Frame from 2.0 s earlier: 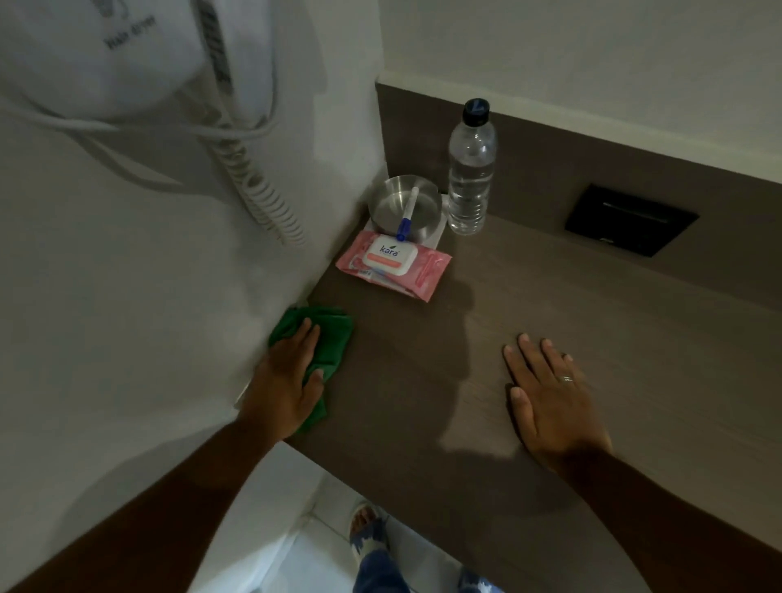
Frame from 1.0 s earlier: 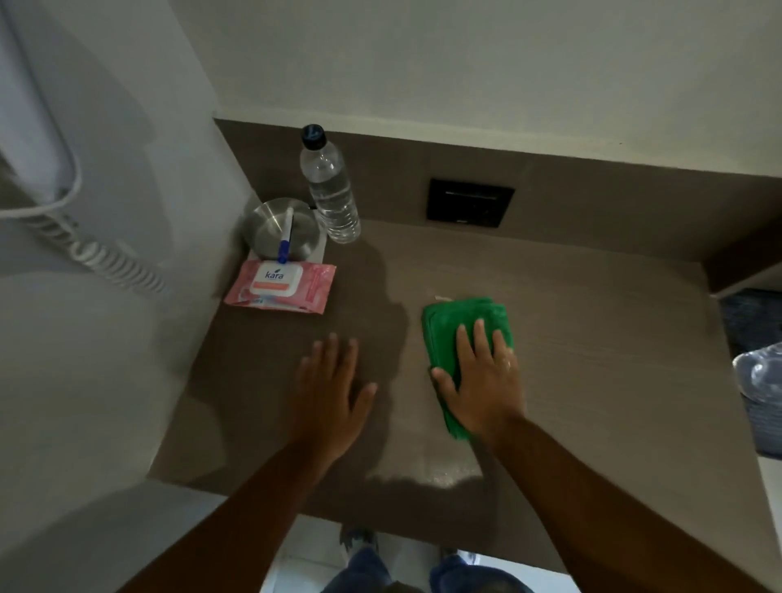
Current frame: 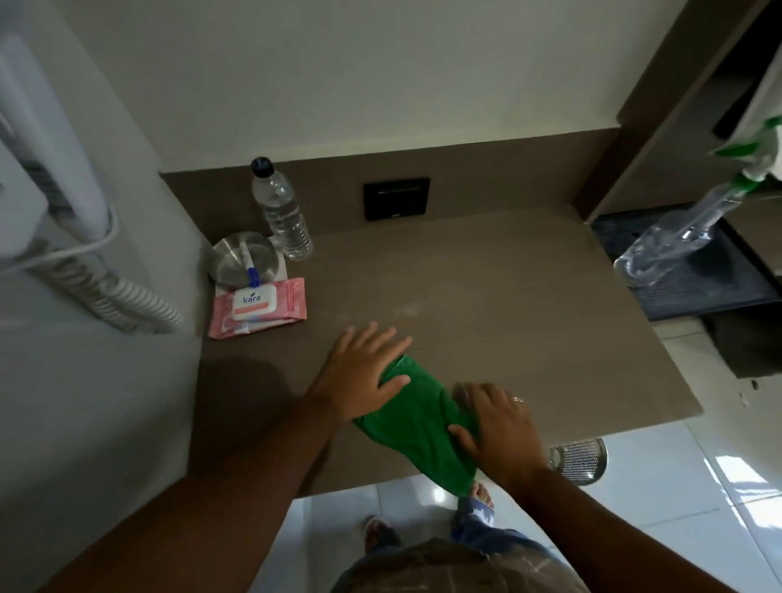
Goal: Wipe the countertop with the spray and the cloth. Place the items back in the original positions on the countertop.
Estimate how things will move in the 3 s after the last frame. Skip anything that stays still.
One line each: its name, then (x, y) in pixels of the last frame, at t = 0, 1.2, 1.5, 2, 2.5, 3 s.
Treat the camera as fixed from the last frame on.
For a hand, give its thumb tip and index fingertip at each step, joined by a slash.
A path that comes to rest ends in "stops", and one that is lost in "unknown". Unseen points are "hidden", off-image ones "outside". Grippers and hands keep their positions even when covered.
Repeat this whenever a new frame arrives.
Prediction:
green cloth: (422, 422) outside outside (728, 246) outside hidden
left hand: (406, 377)/(405, 338) (727, 304)/(729, 306) (733, 278)/(731, 277) (716, 280)/(702, 263) (688, 307)/(674, 282) (307, 279)/(293, 286)
right hand: (450, 430)/(459, 392) outside (775, 215)/(771, 203) (717, 250)/(696, 241) (711, 315)/(690, 296) (429, 225)/(415, 199)

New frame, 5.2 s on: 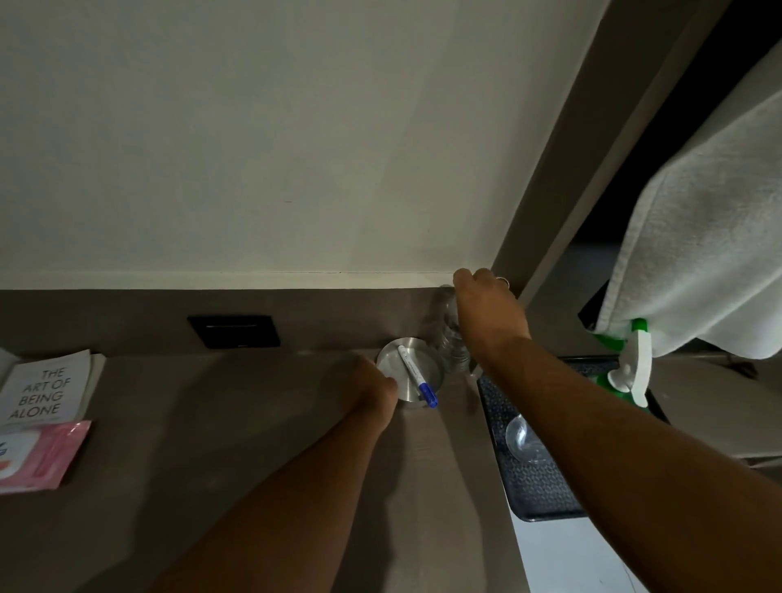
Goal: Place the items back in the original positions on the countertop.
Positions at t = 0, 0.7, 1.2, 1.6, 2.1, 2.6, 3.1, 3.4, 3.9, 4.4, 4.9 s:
white marker with blue cap: (417, 375) hidden hidden hidden hidden (418, 375) (418, 375) (418, 375) (418, 375) (430, 362) (101, 355)
pink wet wipes pack: (27, 456) (27, 456) (43, 456) (48, 449) (34, 441) (234, 384) (242, 378) (238, 373) (231, 370) stops
left hand: (386, 386)/(374, 374) (213, 419)/(209, 408) (1, 419)/outside (14, 411)/outside outside (200, 395)/(201, 368) (219, 409)/(206, 366) (215, 396)/(203, 358) (375, 368)/(394, 357) (418, 358)/(421, 351) (57, 395)/(59, 371)
right hand: (469, 315)/(461, 285) (319, 354)/(309, 327) (61, 380)/(57, 400) (59, 377)/(50, 389) (61, 429)/(54, 432) (272, 385)/(259, 391) (240, 403)/(263, 367) (249, 398)/(271, 364) (418, 414)/(433, 396) (437, 378)/(433, 363) (115, 316)/(108, 310)

